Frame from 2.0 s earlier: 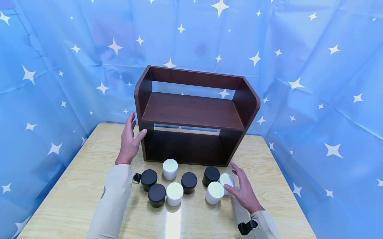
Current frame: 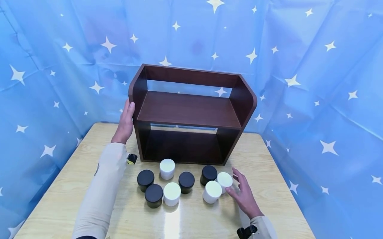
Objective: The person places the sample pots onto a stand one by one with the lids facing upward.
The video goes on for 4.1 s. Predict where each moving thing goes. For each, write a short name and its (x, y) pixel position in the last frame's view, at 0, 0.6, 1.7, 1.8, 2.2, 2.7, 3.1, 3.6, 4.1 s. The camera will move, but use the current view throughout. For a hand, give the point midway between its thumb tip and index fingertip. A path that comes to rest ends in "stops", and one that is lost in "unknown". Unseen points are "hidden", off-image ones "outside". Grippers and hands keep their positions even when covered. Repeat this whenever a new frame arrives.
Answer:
right hand: (235, 178) (234, 177) (233, 177) (232, 177) (231, 178) (230, 181) stops

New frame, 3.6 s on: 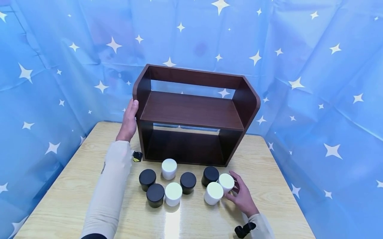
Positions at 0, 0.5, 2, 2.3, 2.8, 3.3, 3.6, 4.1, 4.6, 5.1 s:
white plastic sample pot: (226, 183) (225, 183) (226, 183) (226, 183) (226, 182) (226, 181) (226, 180) (227, 179) (227, 178) (227, 175)
right hand: (231, 183) (230, 184) (230, 183) (229, 183) (229, 182) (229, 182) (229, 181) (231, 179) (230, 177) (231, 174)

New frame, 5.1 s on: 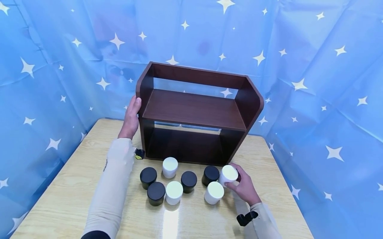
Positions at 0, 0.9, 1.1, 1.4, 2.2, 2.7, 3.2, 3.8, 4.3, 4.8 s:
white plastic sample pot: (228, 175) (230, 174) (230, 174) (229, 172) (231, 168) (230, 168) (229, 165) (228, 162) (229, 157) (232, 151)
right hand: (232, 174) (234, 172) (234, 172) (233, 170) (234, 166) (233, 166) (233, 164) (232, 160) (233, 155) (235, 149)

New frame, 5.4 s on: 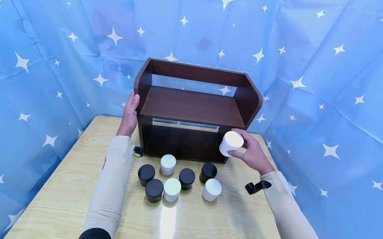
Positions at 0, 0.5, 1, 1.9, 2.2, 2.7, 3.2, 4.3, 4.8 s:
white plastic sample pot: (231, 143) (231, 140) (231, 136) (232, 128) (232, 124) (231, 123) (231, 118) (230, 110) (228, 109)
right hand: (235, 141) (235, 137) (235, 134) (237, 125) (237, 122) (236, 120) (235, 115) (235, 108) (234, 105)

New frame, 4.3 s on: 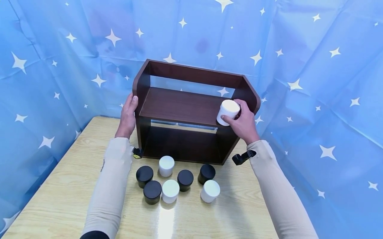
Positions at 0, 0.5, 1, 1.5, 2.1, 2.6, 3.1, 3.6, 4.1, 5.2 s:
white plastic sample pot: (228, 112) (227, 110) (225, 108) (225, 105) stops
right hand: (233, 109) (232, 107) (230, 105) (230, 102) (230, 99) (231, 95) (233, 87) (239, 81) (237, 102) (224, 155)

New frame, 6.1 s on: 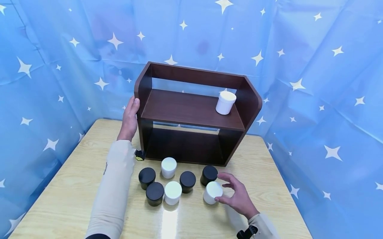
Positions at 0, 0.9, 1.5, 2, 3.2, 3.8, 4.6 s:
right hand: (221, 186) (219, 191) (218, 192) (216, 191) (213, 188) stops

